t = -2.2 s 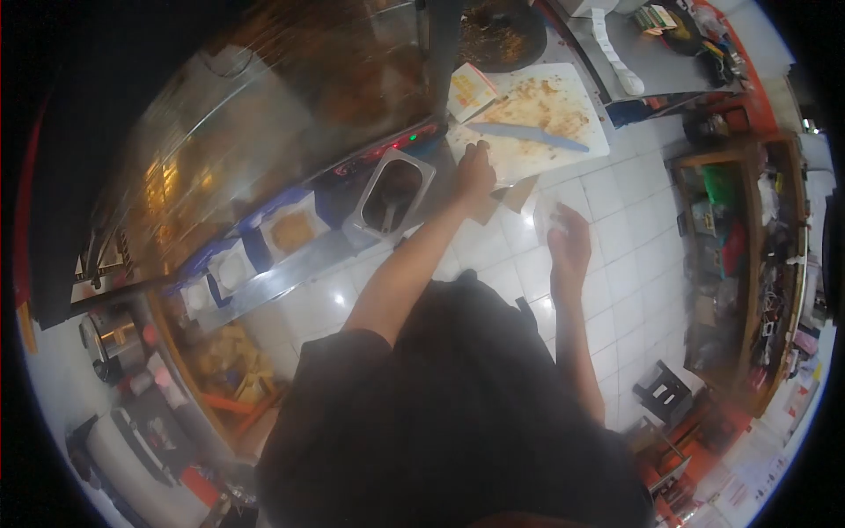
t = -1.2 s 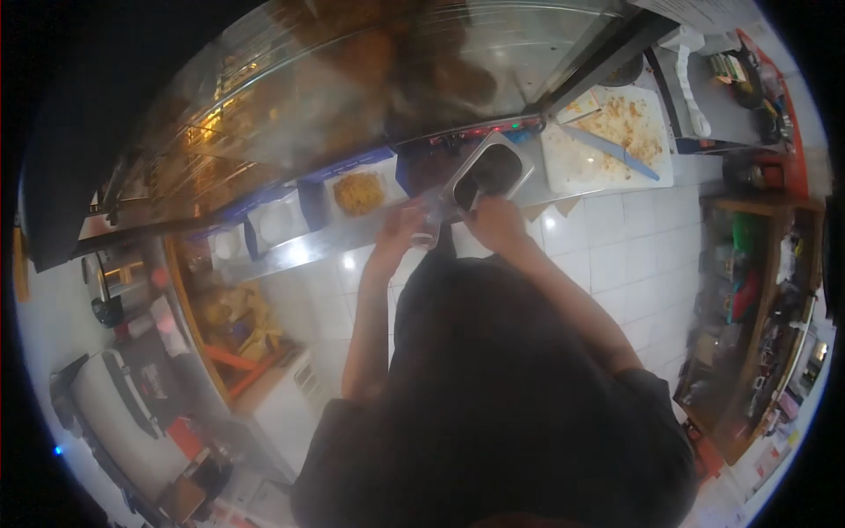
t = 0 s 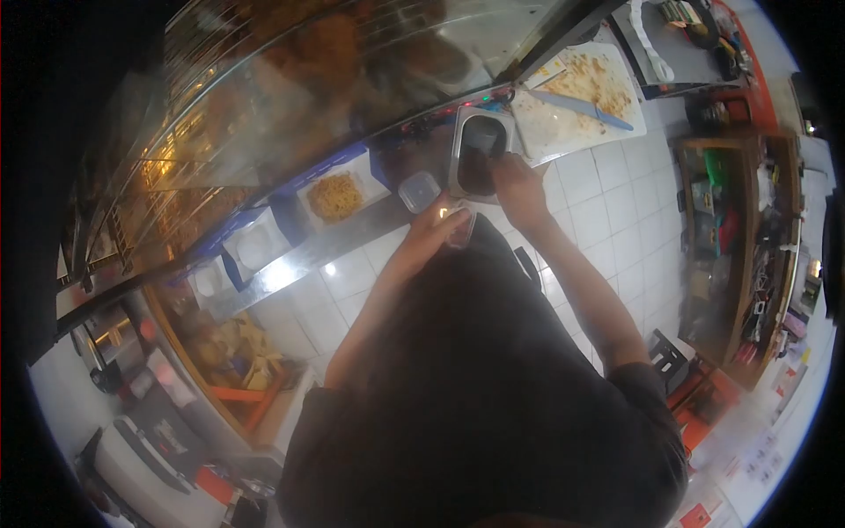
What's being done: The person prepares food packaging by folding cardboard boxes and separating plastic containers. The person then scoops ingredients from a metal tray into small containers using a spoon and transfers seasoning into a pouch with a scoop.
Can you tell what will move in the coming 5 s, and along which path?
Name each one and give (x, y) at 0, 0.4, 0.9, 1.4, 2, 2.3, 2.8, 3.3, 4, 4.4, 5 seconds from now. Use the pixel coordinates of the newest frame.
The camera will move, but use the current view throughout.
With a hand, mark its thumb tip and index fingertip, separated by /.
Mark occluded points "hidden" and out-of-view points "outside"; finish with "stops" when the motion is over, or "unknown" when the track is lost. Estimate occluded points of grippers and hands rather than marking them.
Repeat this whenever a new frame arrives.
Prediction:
small clear plastic container: (459, 224) (470, 223) (477, 225) (472, 213) (485, 217) (479, 221) (478, 214) (479, 214) (477, 208) (472, 206) (471, 204)
rectangular metal tray: (481, 153) (485, 148) (487, 143) (496, 146) (496, 146) (497, 146) (494, 146) (497, 146) stops
metal scoop: (485, 149) (482, 162) (485, 159) (488, 157) (481, 159) (477, 161) (471, 160) (470, 158) (479, 156) (480, 155) (484, 152)
left hand: (464, 213)/(451, 191) (472, 207)/(456, 188) (475, 208)/(469, 191) (466, 198)/(462, 180) (489, 201)/(456, 180) (484, 203)/(452, 180) (481, 208)/(441, 161) (484, 211)/(442, 160) (483, 200)/(440, 150) (478, 199)/(444, 153) (476, 193)/(444, 147)
right hand: (497, 180)/(493, 167) (497, 184)/(494, 181) (499, 174)/(497, 172) (510, 176)/(505, 169) (499, 174)/(496, 170) (494, 173)/(491, 167) (491, 175)/(489, 169) (489, 174)/(485, 166) (514, 162)/(510, 160) (520, 159)/(517, 158) (524, 158)/(522, 158)

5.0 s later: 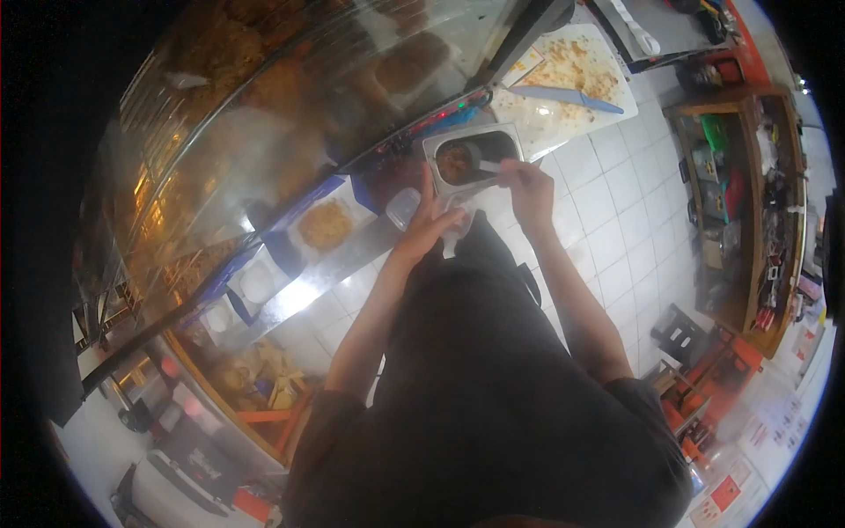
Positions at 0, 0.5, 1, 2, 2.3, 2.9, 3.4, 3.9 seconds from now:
small clear plastic container: (457, 222) (462, 222) (459, 223) (416, 176) (454, 156) (465, 146) (458, 148) (455, 153)
metal scoop: (466, 162) (467, 162) (470, 164) (492, 155) (486, 148) (491, 131) stops
left hand: (459, 211)/(423, 165) (467, 213)/(429, 169) (465, 213)/(431, 169) (410, 174)/(405, 156) (417, 138)/(451, 132) (425, 135)/(445, 116) (427, 139)/(435, 120) (423, 146)/(442, 124)
right hand: (505, 167)/(504, 165) (508, 169)/(505, 168) (507, 170)/(504, 170) (544, 165)/(538, 164) (534, 173)/(530, 166) (541, 177)/(539, 168) (546, 165)/(539, 162) (547, 165)/(542, 161)

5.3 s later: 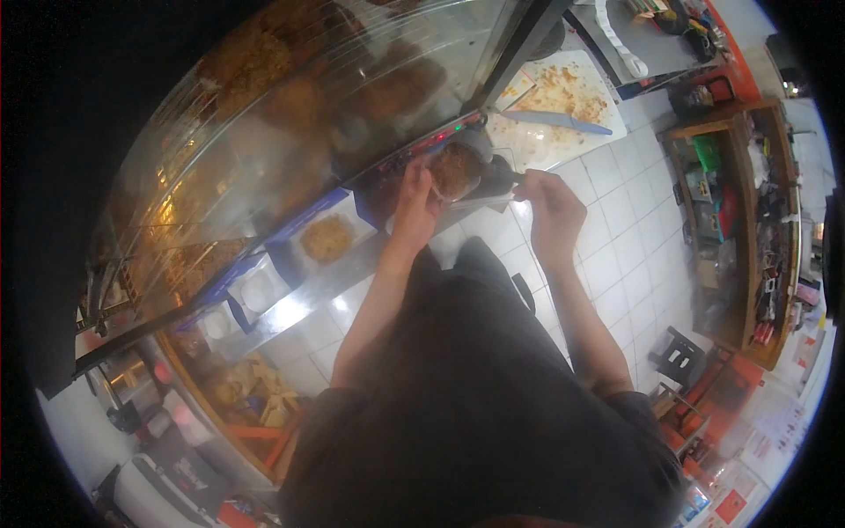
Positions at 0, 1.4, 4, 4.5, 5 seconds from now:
small clear plastic container: (453, 173) (546, 242) hidden (599, 227) (632, 223)
metal scoop: (477, 149) hidden hidden hidden (493, 173)
left hand: (419, 169)/(432, 155) (534, 232)/(533, 221) (534, 256)/(527, 251) (575, 146)/(574, 127) (450, 247)/(437, 223)
right hand: (531, 181)/(526, 175) (574, 273)/(572, 225) (566, 136)/(581, 130) (594, 234)/(608, 215) (628, 239)/(642, 205)

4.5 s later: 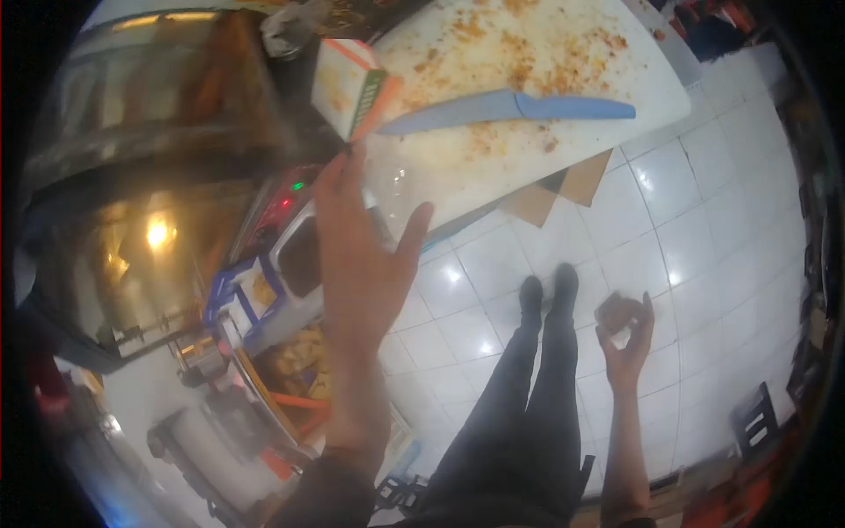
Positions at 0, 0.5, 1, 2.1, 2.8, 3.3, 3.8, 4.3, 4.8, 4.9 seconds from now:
small clear plastic container: (617, 314) (593, 398) (355, 464) hidden (355, 455) (492, 463) (528, 349) (489, 321) (473, 352) (469, 361)
small clear plastic lid: hidden hidden (297, 297) (294, 302) (593, 307) (651, 302) (651, 302) (595, 282) (549, 313) (584, 287)
left hand: (410, 205)/(377, 167) (299, 338)/(271, 318) (309, 314)/(282, 283) (298, 310)/(273, 277) (342, 356)/(342, 345) (387, 456)/(394, 454) (502, 348)/(514, 339) (480, 320)/(490, 311) (463, 351)/(473, 342) (463, 358)/(472, 350)
right hand: (601, 328)/(646, 291) (571, 423)/(640, 365) (356, 473)/(357, 457) unknown

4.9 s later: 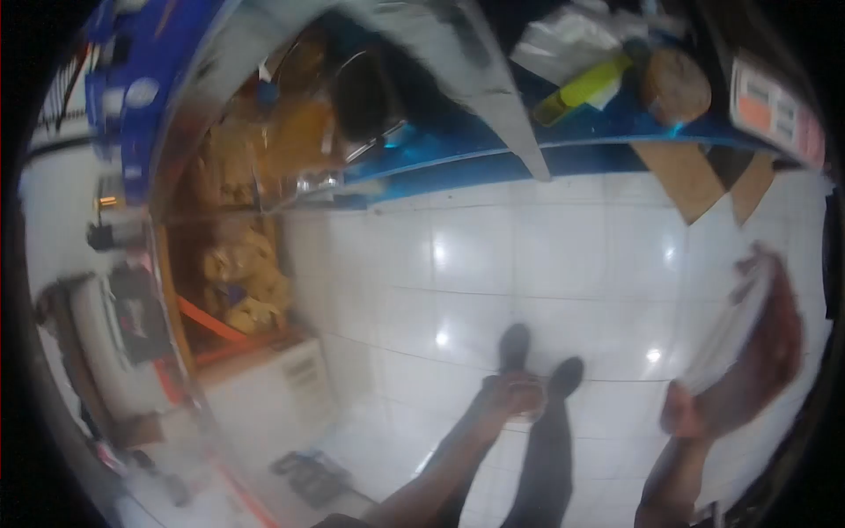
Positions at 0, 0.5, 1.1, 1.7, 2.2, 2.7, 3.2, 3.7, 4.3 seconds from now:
small clear plastic container: (523, 397) (485, 435) (452, 409) (401, 364) (415, 365) (429, 387) (398, 436) (362, 443) (122, 326)
clear and silver seasoning pouch: hidden hidden hidden hidden hidden hidden hidden (261, 169) (146, 389)
left hand: (519, 391)/(530, 377) (462, 429)/(484, 414) (432, 407)/(459, 397) (387, 365)/(408, 357) (399, 364)/(424, 355) (421, 376)/(423, 383) (377, 431)/(397, 423) (344, 433)/(357, 438) (112, 325)/(127, 304)
right hand: (662, 373)/(735, 293) (161, 67)/outside (506, 252)/(507, 247) (524, 223)/(518, 205) (541, 251)/(537, 230) (411, 291)/(425, 293) (277, 168)/(285, 155) (244, 135)/(250, 123) (131, 422)/(163, 426)

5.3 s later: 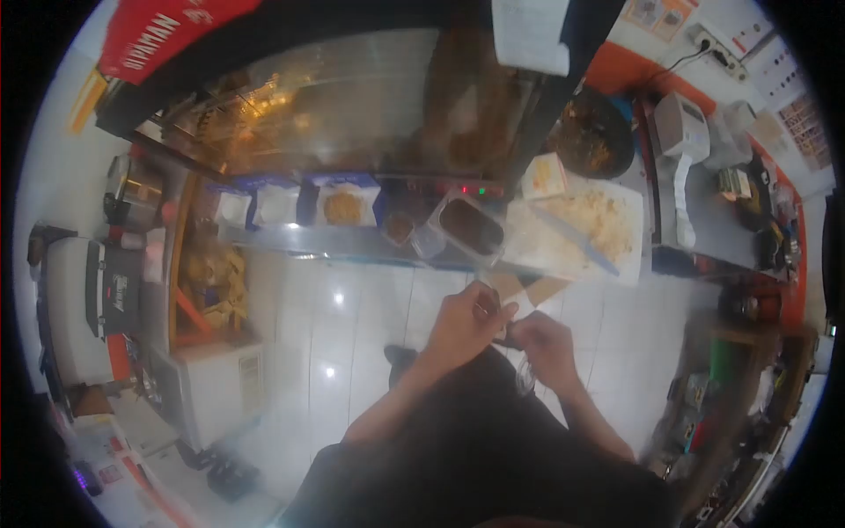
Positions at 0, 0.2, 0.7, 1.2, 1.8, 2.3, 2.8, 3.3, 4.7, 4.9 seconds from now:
clear and silver seasoning pouch: (515, 346) (521, 329) (541, 346) (541, 344) (583, 320) (605, 268) (602, 264) (602, 265) (619, 238) (630, 248)
left hand: (504, 308)/(492, 303) (523, 309)/(515, 300) (534, 335)/(532, 327) (539, 349)/(538, 342) (586, 313)/(588, 298) (616, 254)/(616, 254) (611, 258)/(609, 251) (606, 254)/(601, 251) (582, 209)/(591, 198) (594, 286)/(587, 188)
right hand: (514, 331)/(515, 331) (521, 338)/(521, 339) (540, 332)/(538, 339) (543, 337)/(543, 351) (589, 298)/(582, 308) (620, 251)/(613, 260) (619, 248)/(613, 255) (618, 253)/(612, 256) (656, 231)/(653, 225) (654, 228)/(648, 221)

